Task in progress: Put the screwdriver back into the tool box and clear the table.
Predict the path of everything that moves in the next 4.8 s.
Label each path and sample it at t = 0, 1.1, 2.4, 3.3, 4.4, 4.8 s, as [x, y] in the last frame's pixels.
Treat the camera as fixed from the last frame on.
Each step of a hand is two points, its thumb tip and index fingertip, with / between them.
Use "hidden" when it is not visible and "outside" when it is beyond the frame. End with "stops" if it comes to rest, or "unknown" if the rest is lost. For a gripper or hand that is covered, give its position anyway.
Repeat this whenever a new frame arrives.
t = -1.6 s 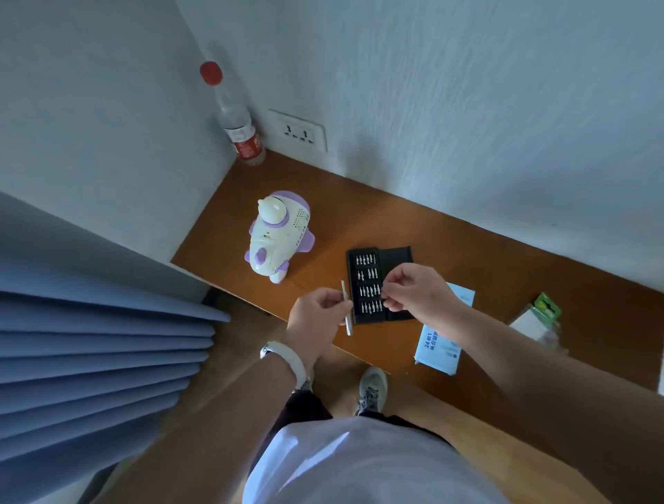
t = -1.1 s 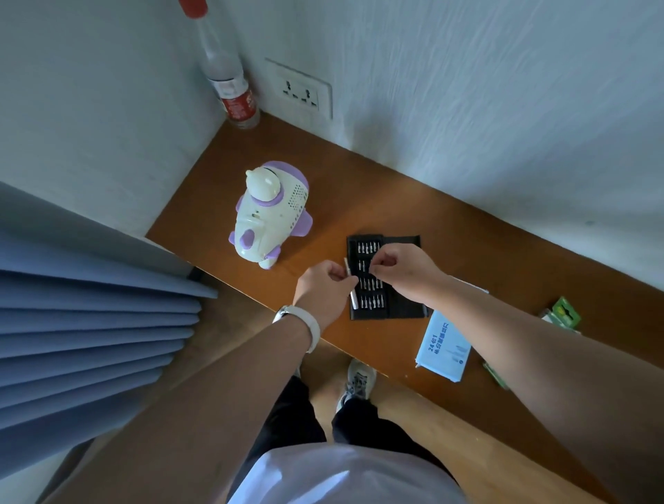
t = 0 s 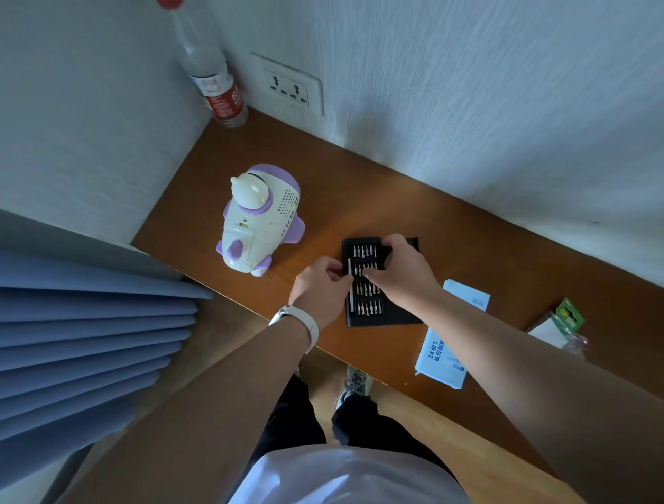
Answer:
silver screwdriver handle: [351, 285] [349, 284] [330, 263] [371, 233] [450, 267] [430, 265]
black screwdriver bit tray: [364, 282] [361, 283] [347, 263] [388, 219] [461, 244] [444, 247]
black tool box case: [403, 312] [429, 291] [489, 355] hidden hidden hidden
left hand: [349, 268]/[343, 263] [357, 275]/[344, 269] [340, 253]/[327, 244] [381, 212]/[370, 192] [458, 247]/[433, 214] [451, 260]/[424, 220]
right hand: [364, 268]/[378, 245] [403, 264]/[406, 251] [407, 287]/[417, 235] [486, 344]/[492, 262] [567, 403]/[551, 293] [542, 385]/[528, 282]

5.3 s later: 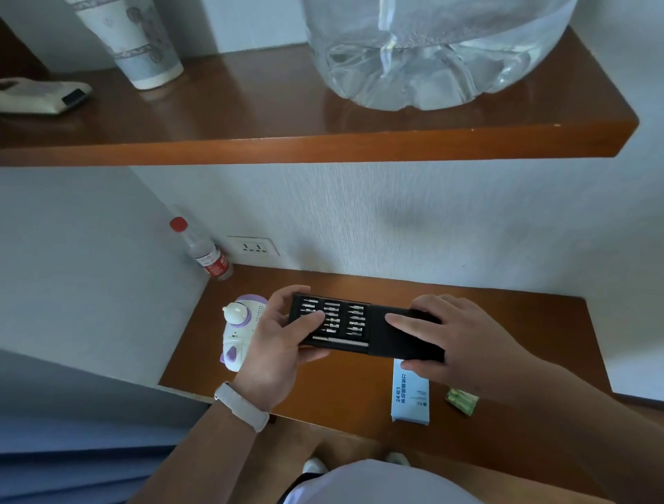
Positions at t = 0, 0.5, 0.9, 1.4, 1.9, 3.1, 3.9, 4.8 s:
silver screwdriver handle: [339, 341] [345, 344] [340, 354] hidden hidden hidden hidden hidden
black screwdriver bit tray: [337, 323] [338, 327] [337, 336] [320, 338] hidden hidden hidden hidden
black tool box case: [407, 334] [429, 326] [413, 335] [385, 339] [359, 339] [376, 339] [343, 342] [317, 351]
green and white battery pack: [463, 397] [463, 397] [463, 397] [463, 397] [463, 397] [463, 397] [440, 337] [374, 349]
left hand: [319, 315]/[311, 292] [320, 318]/[314, 303] [335, 327]/[330, 313] [345, 336]/[331, 319] [349, 328]/[337, 312] [384, 337]/[383, 328] [349, 340]/[351, 329] [323, 350]/[327, 336]
right hand: [406, 364]/[393, 319] [438, 332]/[447, 293] [420, 341]/[435, 310] [397, 341]/[411, 310] [373, 337]/[385, 318] [443, 364]/[447, 373] [436, 383]/[472, 384] [392, 394]/[428, 392]

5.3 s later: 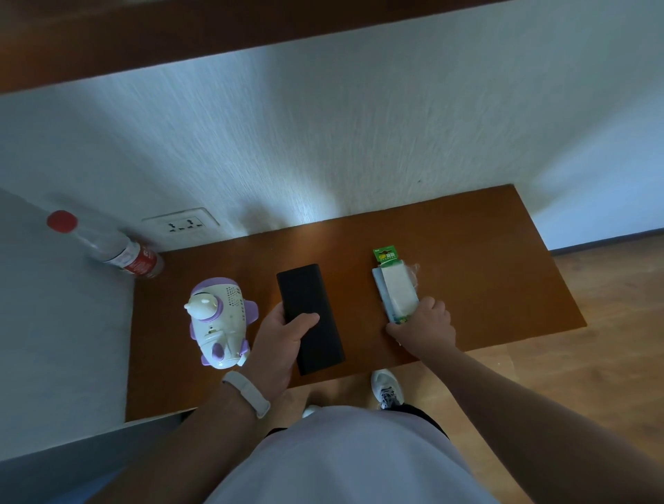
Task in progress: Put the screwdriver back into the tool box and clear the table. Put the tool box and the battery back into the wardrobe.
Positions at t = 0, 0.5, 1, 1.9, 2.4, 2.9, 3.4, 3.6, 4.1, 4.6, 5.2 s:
black tool box case: [310, 319] [313, 317] [328, 315] [398, 288] [464, 329] outside outside outside outside outside outside
light blue cardboard box: [384, 300] [392, 304] [390, 305] [448, 273] [535, 347] outside outside outside outside outside outside
green and white battery pack: [397, 287] [404, 286] [418, 280] [532, 256] outside outside hidden hidden hidden hidden hidden
left hand: [316, 316]/[312, 301] [320, 313]/[316, 298] [336, 309]/[329, 296] [407, 281]/[404, 268] [475, 326]/[482, 313] outside outside outside outside outside outside
right hand: [386, 325]/[420, 308] [400, 325]/[423, 309] [400, 322]/[414, 312] [468, 296]/[476, 285] [564, 397]/[569, 375] outside outside outside outside outside unknown

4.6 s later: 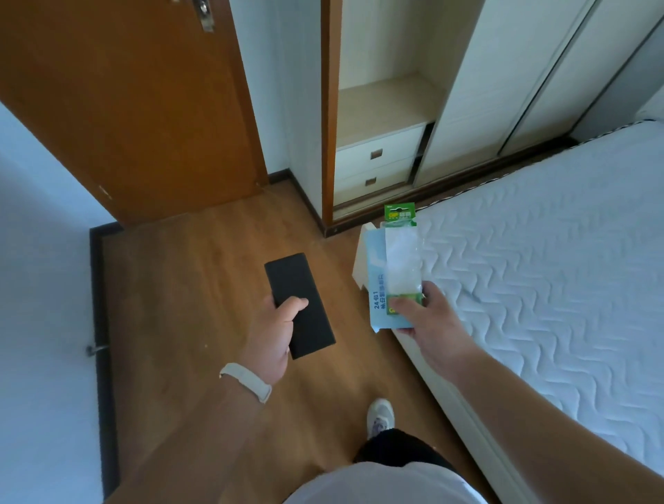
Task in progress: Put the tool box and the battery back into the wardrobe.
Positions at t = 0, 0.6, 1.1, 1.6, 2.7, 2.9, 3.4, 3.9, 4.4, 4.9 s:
black tool box case: [300, 306] [341, 165] [354, 118] [350, 76] [386, 53] [389, 46] [375, 62] [360, 105] [350, 124] [350, 124]
light blue cardboard box: [378, 280] [398, 150] [395, 116] [380, 65] [409, 45] [411, 39] [397, 54] [375, 93] [366, 117] [366, 116]
green and white battery pack: [403, 260] [415, 137] [409, 106] [395, 59] [418, 38] [418, 32] [402, 48] [377, 89] [369, 113] [369, 111]
left hand: [305, 299]/[304, 292] [345, 159]/[343, 158] [358, 113]/[358, 108] [354, 68]/[353, 76] [389, 50]/[387, 51] [390, 43]/[389, 42] [375, 59]/[373, 60] [359, 104]/[357, 102] [350, 122]/[347, 122] [349, 123]/[346, 123]
right hand: [389, 301]/[394, 286] [405, 159]/[408, 158] [400, 125]/[404, 125] [381, 74]/[387, 75] [414, 48]/[417, 50] [416, 41]/[418, 44] [402, 57]/[404, 58] [381, 97]/[381, 97] [372, 119]/[373, 121] [375, 118]/[376, 117]

